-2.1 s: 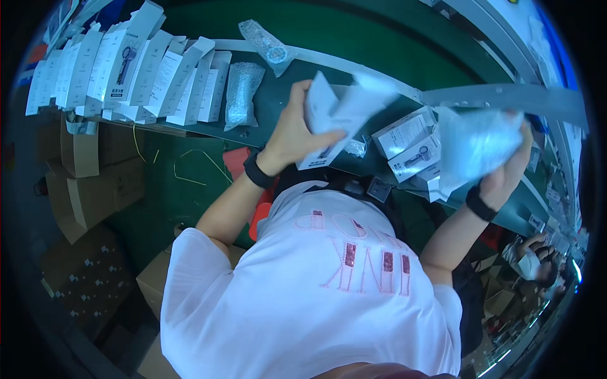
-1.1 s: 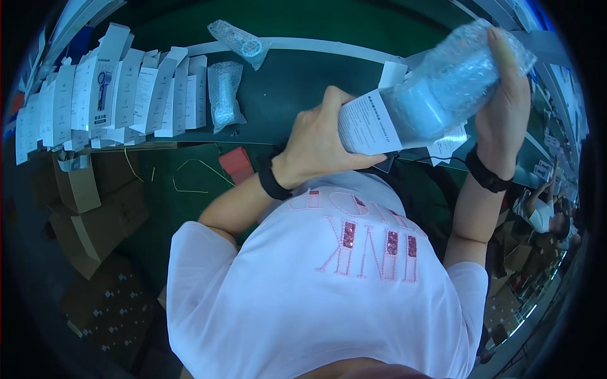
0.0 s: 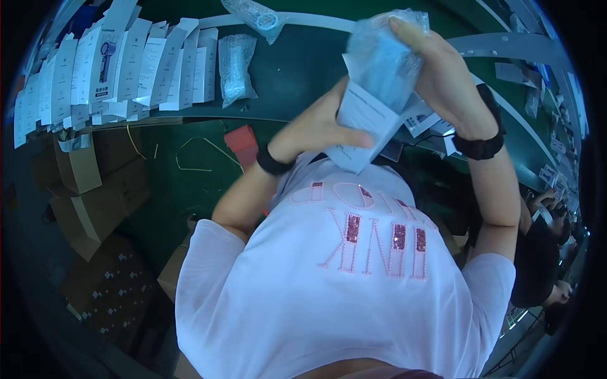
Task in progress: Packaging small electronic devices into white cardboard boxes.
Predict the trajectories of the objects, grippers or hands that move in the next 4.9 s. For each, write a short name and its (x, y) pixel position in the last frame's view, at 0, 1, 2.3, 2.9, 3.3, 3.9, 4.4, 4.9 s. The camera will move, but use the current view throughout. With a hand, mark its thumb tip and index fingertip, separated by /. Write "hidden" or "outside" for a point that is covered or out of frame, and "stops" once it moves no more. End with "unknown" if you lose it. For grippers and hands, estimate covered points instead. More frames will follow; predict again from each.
white cardboard box: (365, 123) (312, 63) (434, 132) (507, 133) (515, 147) hidden hidden hidden
bubble-wrapped handheld fan: (387, 62) (331, 60) hidden hidden hidden hidden hidden hidden
bubble-wrapped handheld fan: (256, 17) (256, 17) (256, 17) (256, 17) (256, 17) (256, 17) (256, 17) (313, 42)
white cardboard box: hidden hidden hidden (534, 74) (527, 70) (474, 114) (331, 68) (331, 68)
left hand: (381, 139)/(365, 84) (339, 108)/(297, 50) (416, 138)/(417, 75) (461, 84)/(449, 52) (457, 119)/(445, 87) (455, 109)/(442, 85) (293, 17)/(240, 18) (269, 98)/(291, 44)
right hand: (395, 31)/(372, 29) (409, 16)/(413, 4) (441, 131)/(433, 99) (515, 143)/(513, 140) (503, 63)/(507, 55) (486, 99)/(484, 89) (361, 61)/(355, 59) outside

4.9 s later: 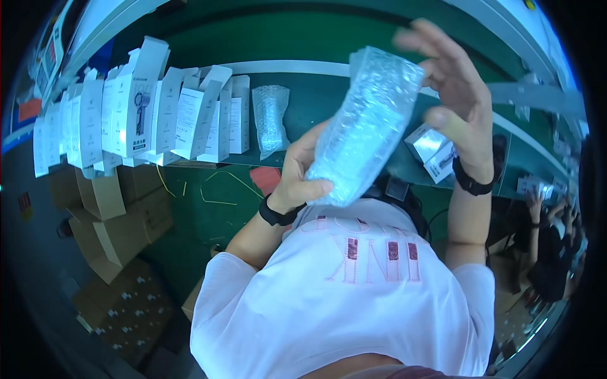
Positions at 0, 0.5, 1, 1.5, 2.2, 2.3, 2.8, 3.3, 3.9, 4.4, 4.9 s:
bubble-wrapped handheld fan: (365, 128) (398, 150) (419, 165) (403, 212) (407, 158) (405, 154) (419, 150) (419, 152) (457, 128) (424, 116) (367, 141)
white cardboard box: (363, 124) (363, 124) (363, 124) (363, 124) (363, 124) (363, 124) (363, 124) (363, 124) (361, 125) (377, 174) (358, 172)
left hand: (328, 182)/(340, 119) (343, 179)/(381, 140) (371, 191)/(395, 162) (376, 195)/(382, 191) (370, 163)/(386, 151) (371, 165)/(387, 153) (370, 159)/(387, 143) (384, 172)/(390, 144) (375, 105)/(361, 104) (371, 130)/(362, 145) (354, 153)/(354, 127)
right hand: (428, 100)/(432, 44) (423, 168)/(451, 129) (416, 202)/(456, 160) (420, 245)/(428, 241) (388, 230)/(396, 219) (385, 219)/(391, 207) (415, 197)/(414, 180) (465, 148)/(477, 135) (490, 106)/(483, 94) (443, 73)/(432, 62) (373, 140)/(363, 123)

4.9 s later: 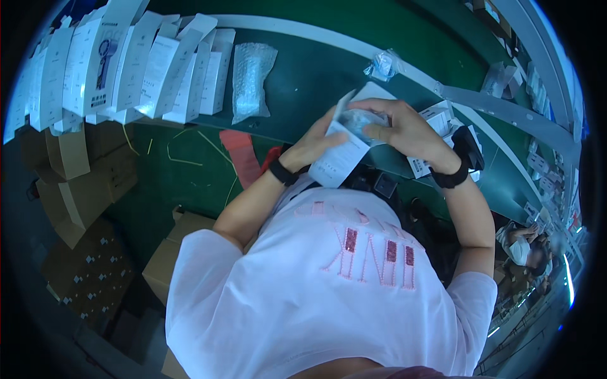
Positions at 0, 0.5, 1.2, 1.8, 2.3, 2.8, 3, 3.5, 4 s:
bubble-wrapped handheld fan: (360, 121) (325, 78) (434, 141) hidden hidden hidden hidden hidden hidden
white cardboard box: (341, 152) (321, 85) (411, 174) (419, 205) (473, 197) (490, 172) stops
small plastic accessory bag: (382, 65) (392, 49) (456, 141) hidden hidden hidden hidden hidden hidden
bubble-wrapped handheld fan: hidden hidden hidden hidden (526, 113) (464, 62) (465, 57) (452, 38) (423, 181)
white cardboard box: hidden hidden hidden hidden hidden (496, 75) (496, 75) (531, 148) (435, 78)
left hand: (343, 132)/(346, 103) (337, 116)/(308, 59) (428, 193)/(417, 102) (435, 202)/(443, 146) (485, 156)/(483, 119) (460, 51)/(471, 48) (452, 42)/(458, 46) (412, 35)/(413, 20) (350, 135)/(343, 91)
right hand: (369, 121)/(360, 101) (395, 53)/(399, 44) (498, 170)/(490, 133) (451, 198)/(453, 172) (486, 210)/(501, 184) (502, 155)/(516, 158) (490, 89)/(492, 74) (529, 146)/(536, 137) (424, 103)/(430, 90)

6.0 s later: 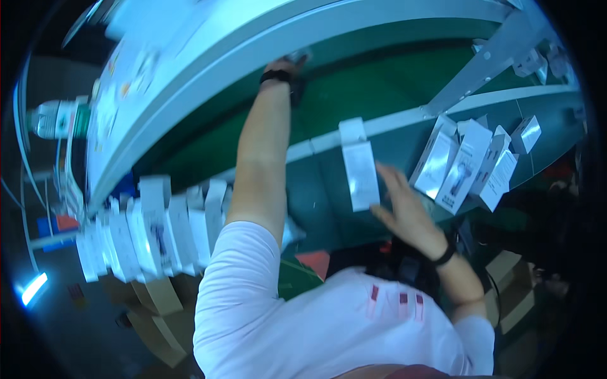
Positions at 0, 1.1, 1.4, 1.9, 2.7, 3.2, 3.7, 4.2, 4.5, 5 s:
bubble-wrapped handheld fan: (299, 59) hidden hidden (541, 96) (459, 69) (533, 134) (489, 190) (479, 213) (474, 216) (474, 185)
white cardboard box: (359, 171) (367, 192) (346, 202) (387, 171) (380, 168) stops
left hand: (280, 51)/(282, 45) (350, 171)/(367, 184) (320, 181)/(343, 195) (382, 197)/(373, 176) (429, 221)/(420, 206) (518, 194)/(490, 145) (515, 218)/(523, 173) (460, 267)/(475, 201) (453, 258)/(463, 194) (472, 243)/(473, 199)
right hand: (377, 208)/(378, 166) (379, 184)/(383, 189) (387, 230)/(397, 207) unknown

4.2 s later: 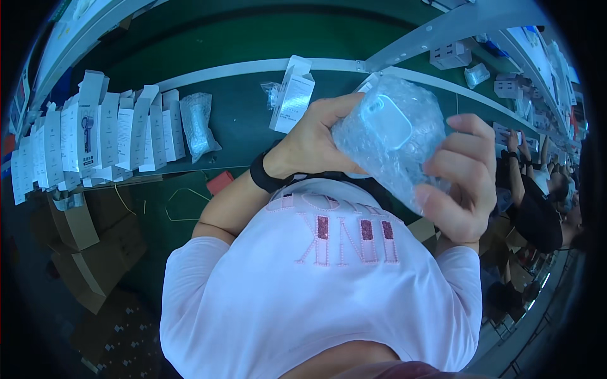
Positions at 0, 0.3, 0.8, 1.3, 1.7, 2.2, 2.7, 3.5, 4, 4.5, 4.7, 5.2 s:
bubble-wrapped handheld fan: (391, 137) (386, 138) (388, 112) (397, 94) (397, 116) (386, 58) (355, 82) (241, 123) hidden hidden hidden hidden
white cardboard box: (293, 97) (293, 97) (293, 97) (293, 97) (293, 97) (314, 97) (303, 162) (229, 146) (301, 134) (305, 138) (309, 151) (313, 155)
small plastic accessory bag: (271, 94) (271, 94) (271, 94) (271, 94) (271, 94) (271, 94) (271, 94) (278, 88) (324, 121) (307, 91) (318, 109) (323, 121)
left hand: (371, 175)/(386, 114) (364, 165)/(373, 103) (383, 150)/(385, 112) (378, 149)/(381, 109) (332, 122)/(311, 98) (304, 75)/(303, 80) (289, 118)/(303, 129) (197, 134)/(210, 126) (274, 107)/(292, 99) (261, 82)/(298, 86) (305, 118)/(313, 102) (301, 120)/(306, 92)
right hand: (411, 192)/(425, 191) (399, 188)/(419, 188) (370, 168)/(375, 152) (474, 62)/(472, 39) (413, 82)/(406, 75) (418, 27)/(407, 22) (339, 33)/(330, 33) (275, 81)/(279, 73) (311, 117)/(309, 112) (331, 101)/(333, 84) (339, 102)/(324, 95) (320, 120)/(325, 92)

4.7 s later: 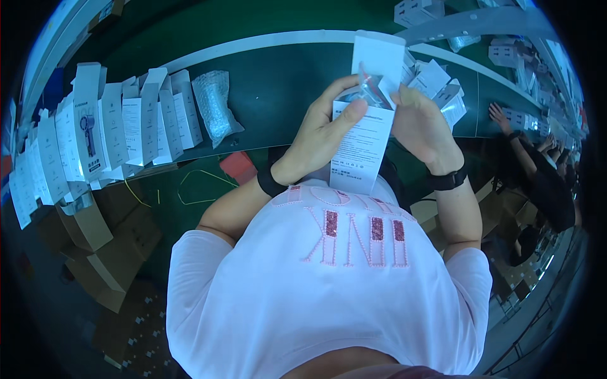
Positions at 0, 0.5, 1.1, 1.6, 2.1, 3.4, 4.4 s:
white cardboard box: (362, 137) (371, 144) (383, 146) (399, 148) (428, 141) (494, 100) (485, 95)
small plastic accessory bag: (365, 90) (372, 104) hidden hidden hidden hidden hidden
white cardboard box: hidden hidden hidden hidden hidden outside (291, 113)
left hand: (367, 105)/(364, 84) (357, 104)/(358, 73) (383, 143)/(385, 101) (402, 141)/(399, 94) (429, 137)/(431, 99) (358, 26)/outside (271, 80)/(281, 94)
right hand: (397, 88)/(372, 76) (383, 107)/(378, 74) (420, 118)/(403, 91) (420, 133)/(409, 115) (452, 125)/(444, 111) (508, 106)/(517, 100) (376, 66)/(376, 34)

